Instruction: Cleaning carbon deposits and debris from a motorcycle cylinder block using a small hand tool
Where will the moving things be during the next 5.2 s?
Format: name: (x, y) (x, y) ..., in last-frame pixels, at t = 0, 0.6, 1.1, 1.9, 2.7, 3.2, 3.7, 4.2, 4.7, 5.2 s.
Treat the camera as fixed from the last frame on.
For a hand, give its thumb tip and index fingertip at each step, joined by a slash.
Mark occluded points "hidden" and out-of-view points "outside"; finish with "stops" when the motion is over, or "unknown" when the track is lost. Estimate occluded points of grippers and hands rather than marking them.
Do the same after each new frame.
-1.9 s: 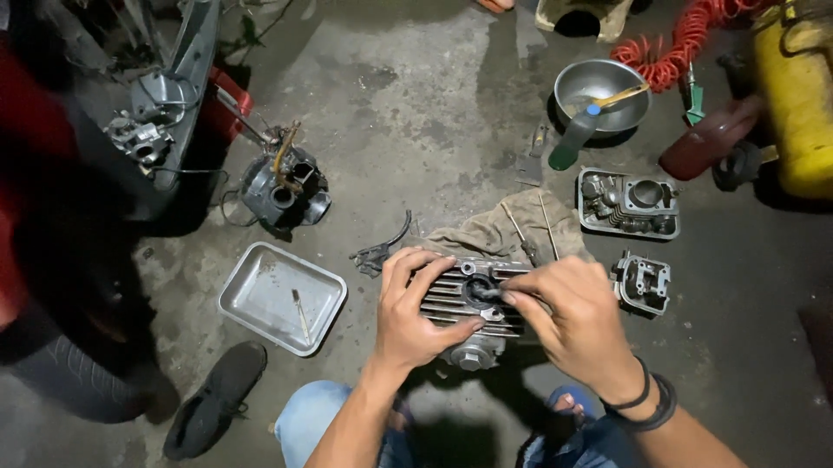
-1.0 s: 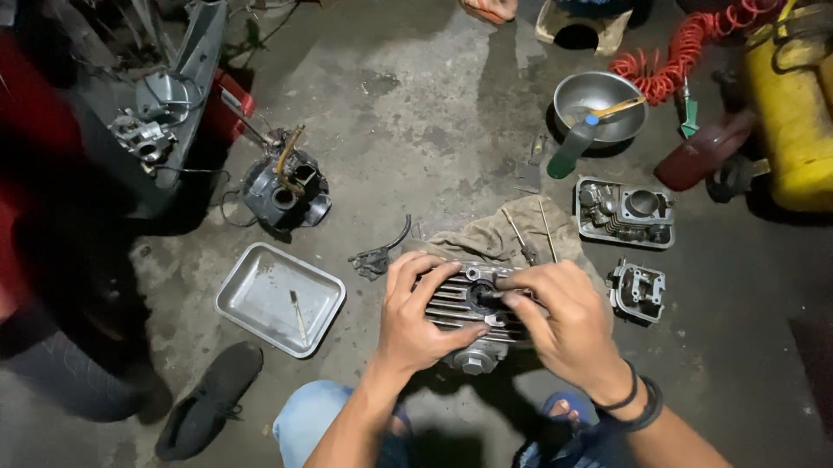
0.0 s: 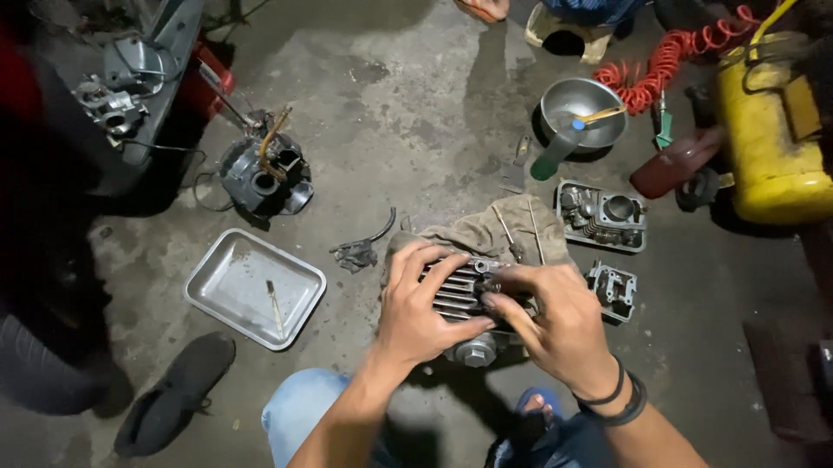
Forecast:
right hand: (493, 302)/(500, 271) (500, 285)/(506, 272) (495, 287)/(500, 275) (501, 287)/(508, 273) (506, 286)/(512, 273) (506, 287)/(514, 272) (502, 284)/(510, 272) stops

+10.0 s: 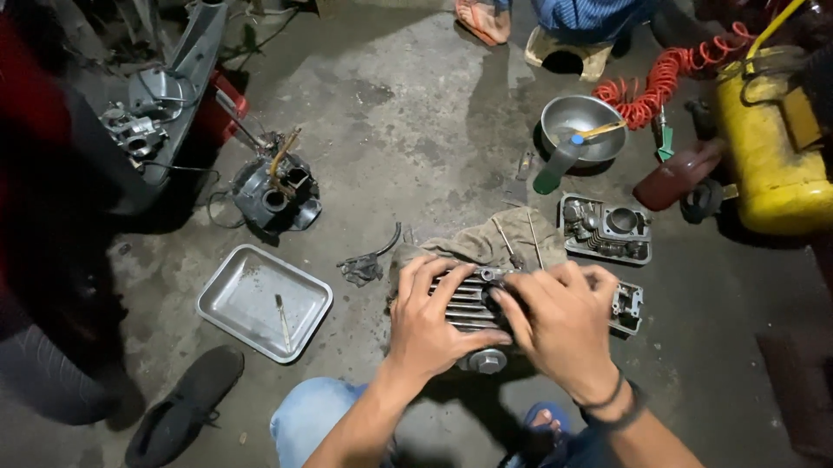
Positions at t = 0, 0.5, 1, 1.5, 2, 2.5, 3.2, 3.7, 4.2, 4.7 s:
small metal scraper tool: hidden (527, 299) (563, 289) (564, 278) (546, 260) (504, 259) (504, 264) (509, 259) (517, 251) (543, 292)
left hand: (511, 335)/(474, 265) (511, 332)/(470, 263) (503, 321)/(463, 257) (500, 328)/(461, 258) (498, 344)/(461, 264) (495, 360)/(476, 277) (492, 354)/(473, 275) (496, 355)/(476, 278) (492, 352)/(472, 274) (484, 346)/(462, 270)
right hand: (502, 289)/(507, 277) (525, 298)/(532, 292) (588, 290)/(599, 281) (581, 284)/(600, 277) (564, 257)/(572, 252) (529, 243)/(526, 246) (520, 252)/(520, 256) (526, 249)/(529, 253) (536, 247)/(540, 249) (569, 286)/(574, 272)

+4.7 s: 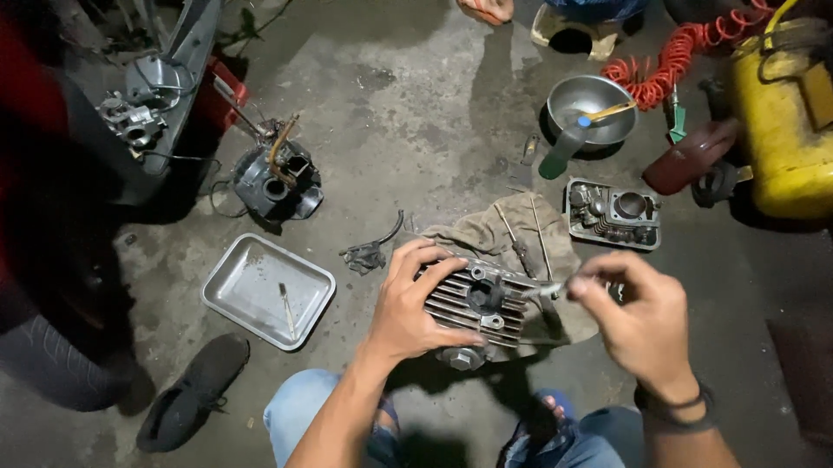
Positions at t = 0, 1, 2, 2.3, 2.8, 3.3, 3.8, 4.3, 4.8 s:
finned metal cylinder head: (471, 308) (472, 309) (472, 308) (472, 309) (470, 309) (468, 298) stops
small metal scraper tool: (548, 289) (514, 301) (504, 301) (505, 298) (500, 296) (497, 286) (495, 289) (490, 285) (490, 284)
left hand: (486, 342)/(465, 264) (485, 343)/(464, 266) (486, 341)/(465, 265) (486, 339)/(466, 264) (493, 337)/(461, 260) (488, 322)/(452, 251) stops
right hand: (575, 283)/(580, 269) (534, 302)/(536, 296) (527, 302)/(529, 297) (521, 297)/(526, 289) (514, 287)/(518, 286) (511, 281)/(514, 281) (510, 285)/(515, 285) (506, 283)/(511, 281) (503, 288)/(509, 284)

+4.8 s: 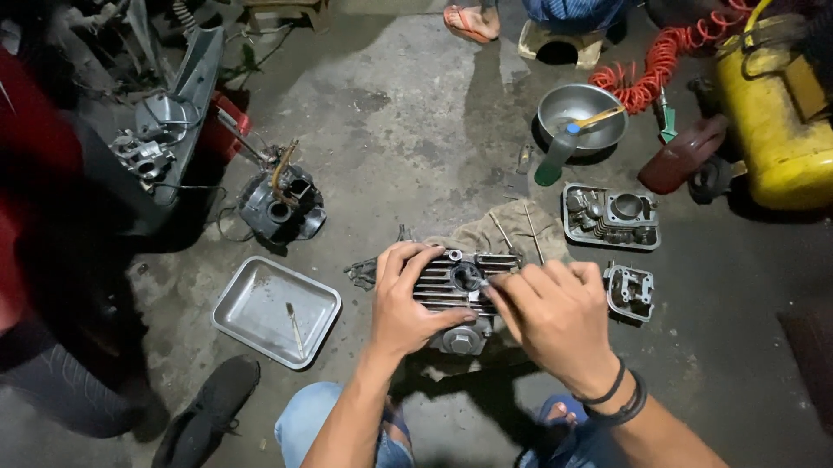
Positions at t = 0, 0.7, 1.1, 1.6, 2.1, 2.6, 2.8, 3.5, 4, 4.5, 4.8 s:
right hand: (490, 285)/(496, 281) (487, 283)/(492, 281) (481, 275)/(487, 277) (482, 275)/(486, 278) (484, 274)/(488, 274) (485, 272)/(488, 273) (482, 273)/(488, 275) (484, 276)/(493, 270) (488, 272)/(495, 262) (490, 268)/(498, 268) (485, 266)/(495, 267)

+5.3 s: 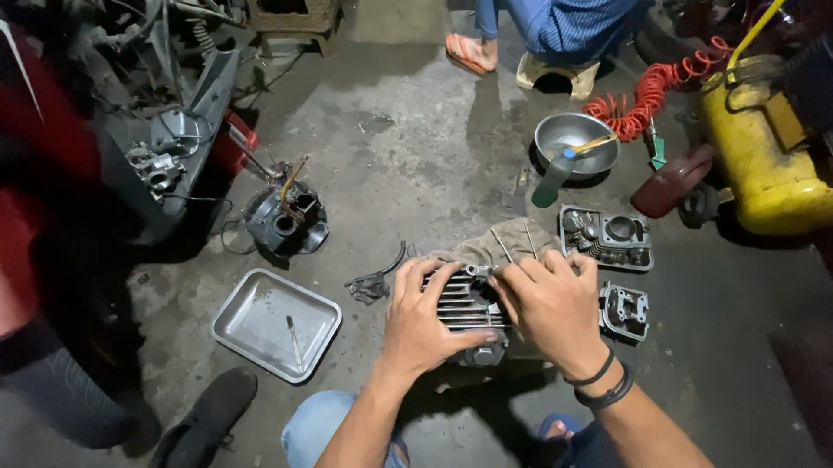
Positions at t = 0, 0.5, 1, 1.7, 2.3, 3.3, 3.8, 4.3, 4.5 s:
small metal scraper tool: hidden hidden (494, 295) (501, 288) (513, 286) (495, 298) (493, 290) stops
right hand: (496, 276)/(503, 276) (492, 285)/(499, 289) (511, 305)/(507, 294) (512, 297)/(513, 283) (534, 294)/(534, 283) (513, 303)/(514, 290) (514, 298)/(513, 285) (513, 301)/(509, 287) (513, 307)/(511, 287)

